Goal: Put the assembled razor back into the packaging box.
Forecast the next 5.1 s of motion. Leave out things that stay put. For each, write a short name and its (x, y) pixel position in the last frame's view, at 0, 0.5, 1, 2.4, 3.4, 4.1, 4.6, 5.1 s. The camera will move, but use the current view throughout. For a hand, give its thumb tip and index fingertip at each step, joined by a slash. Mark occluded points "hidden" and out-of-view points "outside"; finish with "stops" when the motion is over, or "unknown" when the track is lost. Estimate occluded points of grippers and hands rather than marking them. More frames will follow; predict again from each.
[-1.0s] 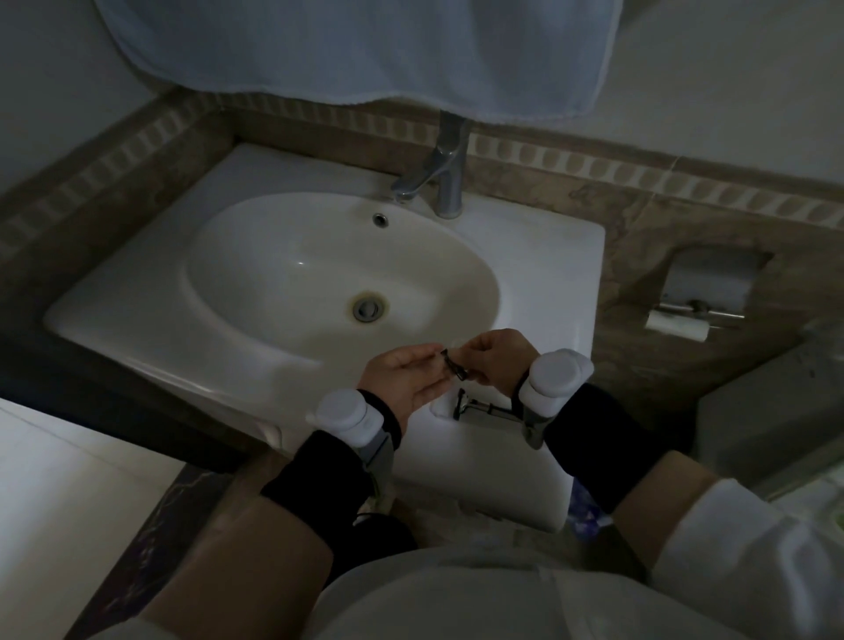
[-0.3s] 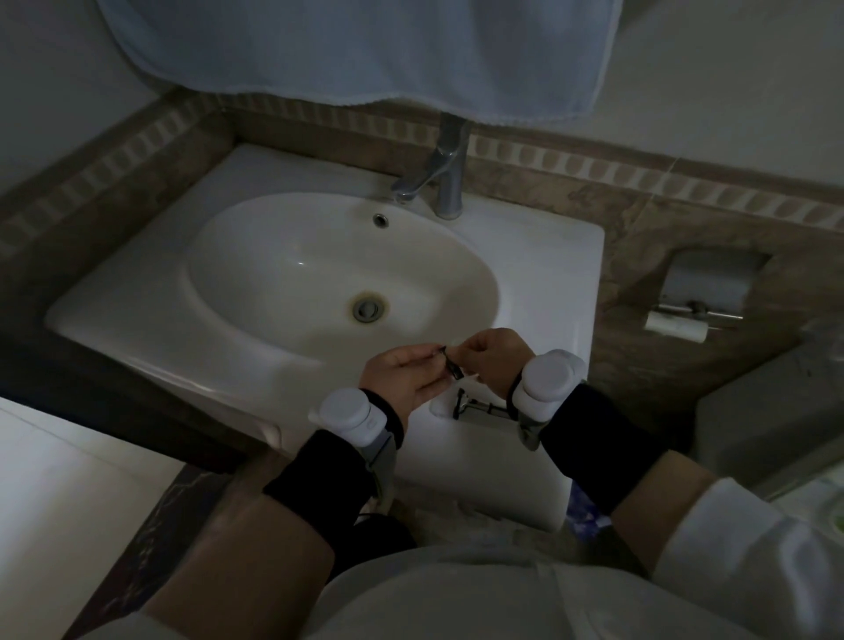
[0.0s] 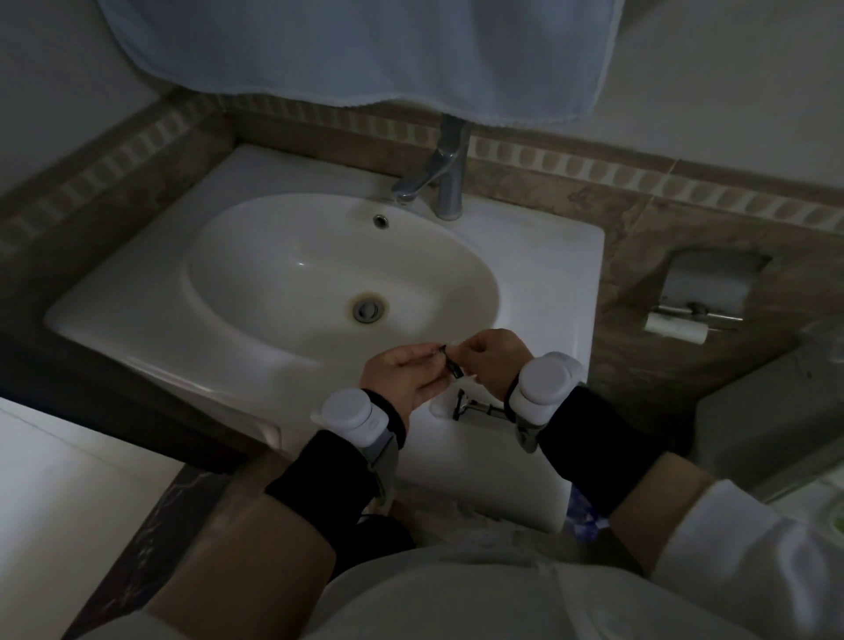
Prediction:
razor blade cartridge: (454, 364) (453, 366) (453, 363) (452, 363) (443, 391) (443, 400) stops
left hand: (443, 359)/(445, 351) (442, 361)/(446, 353) (444, 362)/(448, 351) (476, 385)/(453, 353) (449, 412)/(447, 371) (451, 420)/(450, 371) stops
right hand: (444, 347)/(450, 371) (444, 349)/(459, 375) (446, 350)/(458, 363) (451, 353)/(446, 370) (539, 353)/(539, 352) (548, 364)/(537, 361) stops

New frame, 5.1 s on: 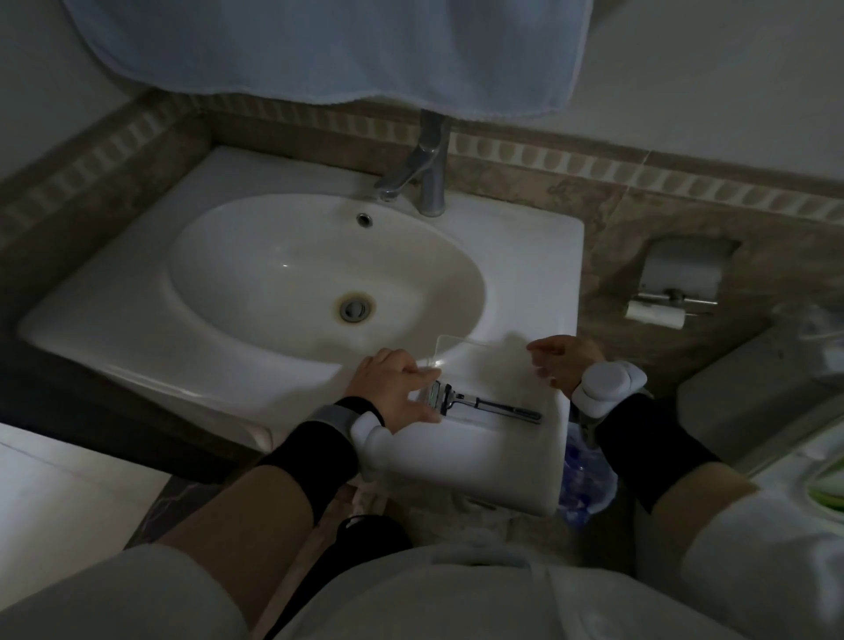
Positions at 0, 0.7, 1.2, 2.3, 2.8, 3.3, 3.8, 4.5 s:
left hand: (442, 411)/(439, 363) (439, 420)/(433, 350) (441, 418)/(427, 335) (429, 385)/(421, 373) (429, 386)/(421, 374) (431, 388)/(424, 378) (422, 377)/(430, 390) (421, 349)/(440, 367)
right hand: (532, 354)/(524, 350) (532, 354)/(524, 350) (515, 361)/(513, 362) (503, 423)/(491, 376) (499, 426)/(490, 378) (499, 429)/(489, 375) (517, 395)/(529, 376) (564, 374)/(564, 370)

